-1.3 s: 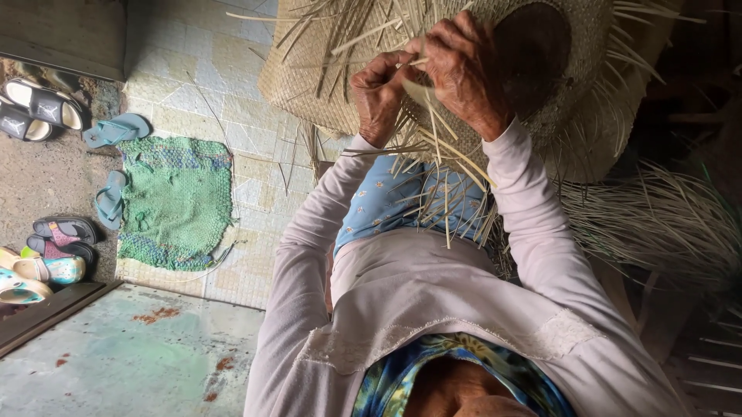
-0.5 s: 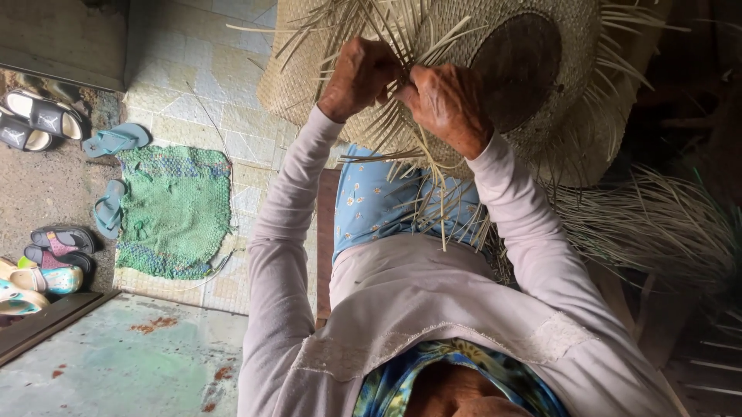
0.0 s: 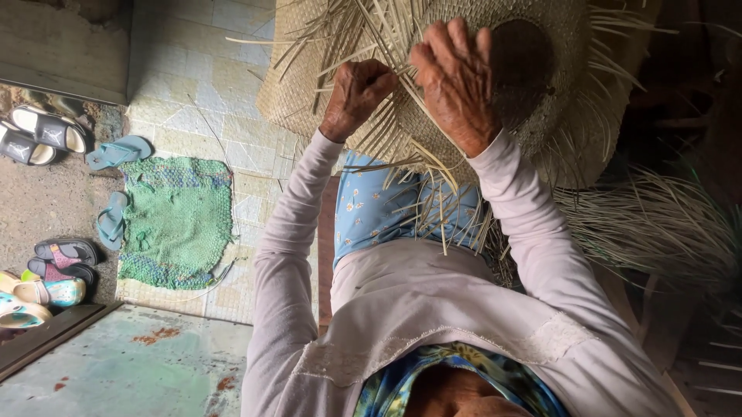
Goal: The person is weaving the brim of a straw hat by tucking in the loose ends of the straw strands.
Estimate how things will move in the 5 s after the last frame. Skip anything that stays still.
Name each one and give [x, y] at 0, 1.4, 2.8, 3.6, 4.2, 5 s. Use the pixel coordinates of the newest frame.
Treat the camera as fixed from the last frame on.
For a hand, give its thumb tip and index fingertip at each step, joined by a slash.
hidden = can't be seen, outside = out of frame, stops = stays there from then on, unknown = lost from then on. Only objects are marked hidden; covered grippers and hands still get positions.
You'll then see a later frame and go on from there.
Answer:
left hand: [394, 74]/[390, 89] [401, 64]/[396, 84] [398, 65]/[393, 68] [393, 62]/[395, 77] [394, 68]/[383, 85] [397, 71]/[393, 80]
right hand: [418, 63]/[424, 58] [405, 61]/[411, 69] [400, 77]/[411, 71] [405, 78]/[416, 90] [412, 72]/[407, 57] [395, 48]/[406, 41]

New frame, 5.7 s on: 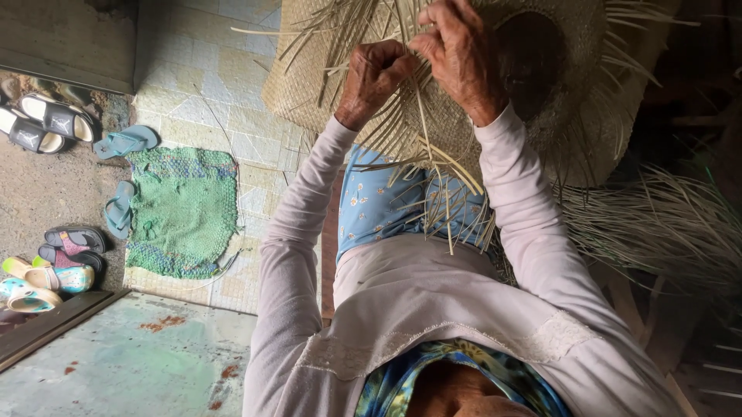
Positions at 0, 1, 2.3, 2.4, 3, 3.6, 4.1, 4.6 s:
left hand: [409, 60]/[394, 75] [407, 49]/[401, 59] [397, 50]/[388, 74] [399, 52]/[392, 70] [415, 57]/[407, 72] [422, 55]/[405, 73] [416, 46]/[407, 67] [429, 52]/[407, 74]
right hand: [409, 38]/[423, 31] [397, 80]/[409, 82] [419, 58]/[415, 44] [406, 55]/[411, 38] [410, 31]/[416, 34] [421, 33]/[420, 36] [417, 77]/[427, 81] [520, 67]/[523, 103]

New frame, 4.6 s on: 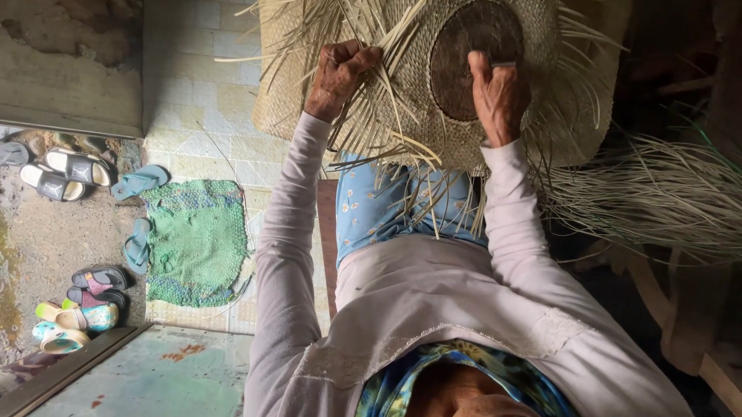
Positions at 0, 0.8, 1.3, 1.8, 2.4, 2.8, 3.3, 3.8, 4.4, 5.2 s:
woven straw hat: [466, 72] [495, 73] [463, 87] [461, 93] [460, 97] [463, 95] [456, 100] [459, 100] [448, 105] [452, 100]
round wooden hat mold with nail: [475, 56] [510, 56] [466, 71] [440, 94] stops
left hand: [379, 52]/[362, 75] [423, 146]/[422, 148] [390, 141]/[396, 146] [387, 146]/[388, 152] [377, 147]/[380, 162] [381, 146]/[376, 152] [374, 152]/[377, 159] [378, 153]/[377, 158] [376, 153]/[370, 170] [376, 152]/[377, 153]
right hand: [474, 57]/[486, 91] [521, 55]/[523, 80] [472, 76]/[479, 98] [391, 137]/[375, 136] [385, 165]/[379, 144] [408, 113]/[414, 117] [384, 117]/[386, 116] [419, 98]/[428, 107] [366, 158]/[360, 152] [394, 147]/[390, 155]

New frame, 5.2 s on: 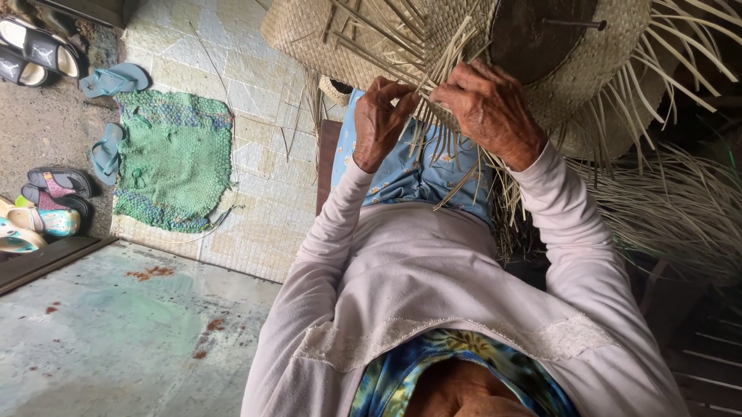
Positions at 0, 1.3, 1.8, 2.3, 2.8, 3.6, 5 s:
left hand: [416, 93]/[415, 95] [421, 91]/[419, 102] [424, 89]/[423, 98] [424, 84]/[424, 95] [421, 86]/[426, 76] [424, 90]/[422, 88] [420, 84]/[414, 99]
right hand: [444, 90]/[438, 98] [423, 76]/[421, 71] [420, 79]/[425, 83] [418, 83]/[430, 82] [421, 61]/[429, 65] [434, 68]/[433, 74] [440, 63]/[436, 61]

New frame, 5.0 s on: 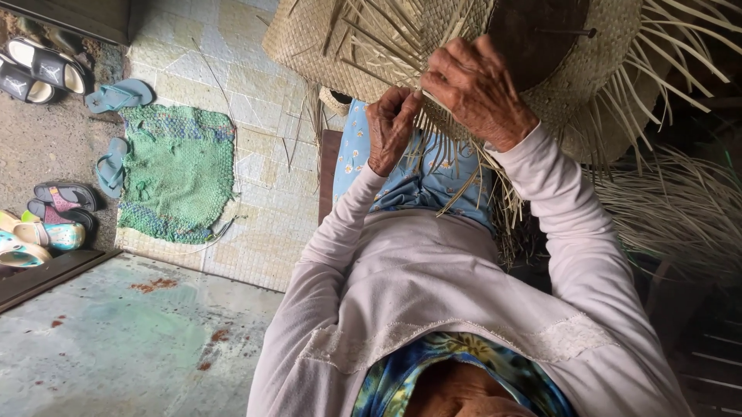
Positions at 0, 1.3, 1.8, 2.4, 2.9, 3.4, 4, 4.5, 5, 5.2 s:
left hand: [419, 94]/[414, 109] [426, 91]/[429, 95] [422, 87]/[422, 94] [424, 93]/[423, 87] [424, 88]/[425, 91] [415, 85]/[420, 88] [419, 91]/[414, 100] [416, 91]/[413, 103] [424, 91]/[416, 104] [424, 85]/[425, 91]
right hand: [438, 74]/[434, 72] [427, 72]/[431, 86] [428, 84]/[434, 85] [428, 80]/[423, 76] [425, 118]/[423, 104] [430, 103]/[445, 97] [439, 62]/[450, 62] [421, 66]/[413, 69] [411, 63]/[420, 75] [417, 62]/[426, 67]

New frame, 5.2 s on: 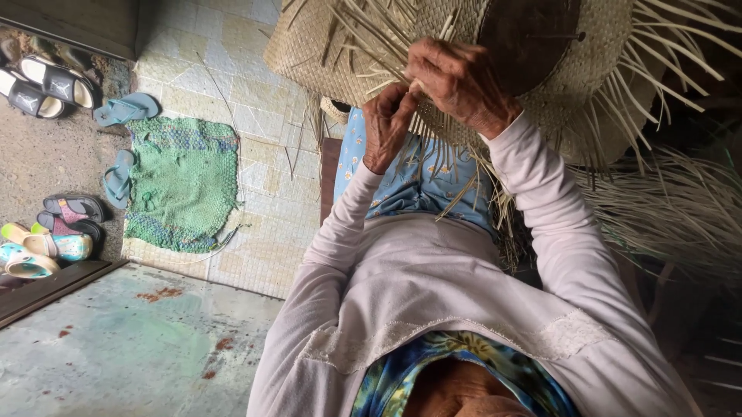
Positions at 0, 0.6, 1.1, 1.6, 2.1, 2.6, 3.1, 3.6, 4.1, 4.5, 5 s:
left hand: [416, 91]/[418, 96] [417, 91]/[421, 99] [421, 86]/[425, 90] [416, 95]/[409, 86] [413, 85]/[406, 94] [409, 89]/[405, 98] [409, 86]/[405, 103] [405, 89]/[411, 94] [414, 84]/[418, 84] [417, 83]/[420, 84] [413, 81]/[415, 80]
right hand: [408, 68]/[416, 72] [407, 58]/[419, 73] [425, 87]/[428, 94] [414, 86]/[422, 80] [419, 119]/[416, 103] [426, 91]/[442, 103] [437, 56]/[433, 63] [408, 86]/[412, 87] [404, 63]/[413, 62] [417, 64]/[420, 80] [413, 68]/[425, 78]

